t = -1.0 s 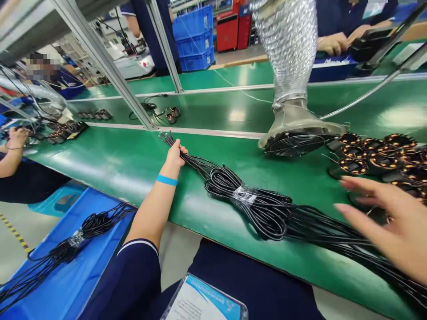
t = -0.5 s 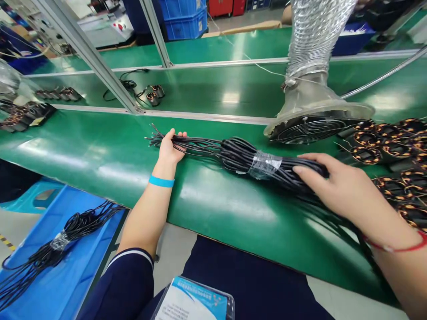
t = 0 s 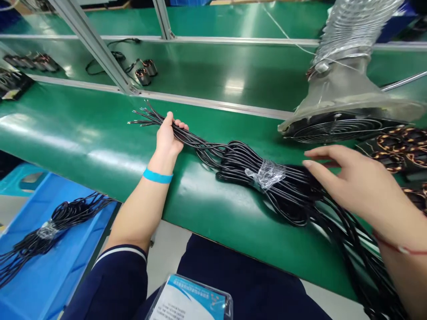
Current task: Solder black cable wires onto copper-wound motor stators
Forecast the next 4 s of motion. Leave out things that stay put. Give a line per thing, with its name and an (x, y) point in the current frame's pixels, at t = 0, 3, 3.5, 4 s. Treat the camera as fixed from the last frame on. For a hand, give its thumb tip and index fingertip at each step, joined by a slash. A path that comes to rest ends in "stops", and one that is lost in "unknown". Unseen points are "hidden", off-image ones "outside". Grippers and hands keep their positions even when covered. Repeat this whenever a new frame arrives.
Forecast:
bundle of black cables: (264, 178) (208, 176) (246, 202) (246, 202)
left hand: (168, 109)/(171, 120) (284, 231)/(277, 208) (407, 243)/(390, 207) unknown

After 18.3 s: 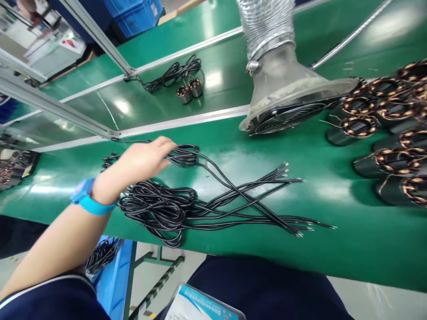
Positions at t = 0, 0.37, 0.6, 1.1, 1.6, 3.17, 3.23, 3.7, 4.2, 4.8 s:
bundle of black cables: (160, 206) (160, 206) (160, 206) (171, 194) (170, 194) (220, 217) stops
single coiled black cable: (181, 156) (174, 150) (179, 157) stops
soldering iron: hidden hidden hidden outside outside (319, 188) (315, 187) (314, 179) (311, 179) (336, 185)
copper-wound motor stator: hidden hidden hidden outside outside (301, 179) (299, 180) (297, 179) (303, 178) (311, 177)
thin silver solder wire: hidden (196, 125) (192, 142) (212, 144) hidden (199, 140) (205, 138) (239, 154) (224, 153) (207, 151)
left hand: (171, 160)/(176, 147) (233, 192)/(231, 193) (240, 205)/(234, 206) (278, 209)/(261, 205) (285, 218)/(271, 211) (291, 182)/(272, 186) (290, 180)/(272, 184) (309, 177)/(281, 177) unknown

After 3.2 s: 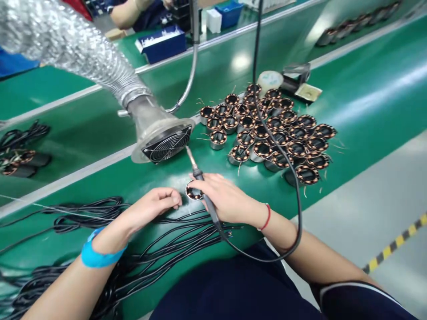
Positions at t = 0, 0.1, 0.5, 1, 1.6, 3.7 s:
soldering iron: (205, 193) (203, 193) (202, 186) (198, 188) (211, 186) outside
thin silver solder wire: (60, 211) (67, 206) (110, 206) (94, 211) (74, 218) (96, 186)
left hand: (183, 199)/(177, 206) (182, 198)/(176, 205) (192, 190)/(182, 195) unknown
right hand: (203, 197)/(189, 188) (202, 197)/(188, 188) (198, 195)/(190, 183) (203, 189)/(187, 182) (206, 189)/(196, 175) (423, 12)/(405, 46)

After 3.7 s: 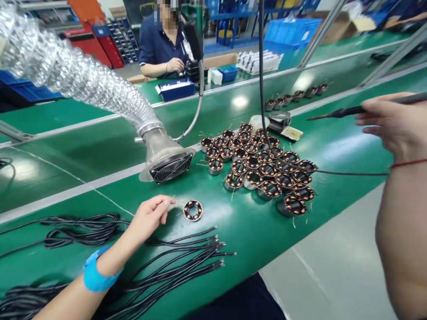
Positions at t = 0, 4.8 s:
soldering iron: (367, 108) (327, 127)
left hand: (173, 197)/(174, 204) (341, 267)/(340, 271)

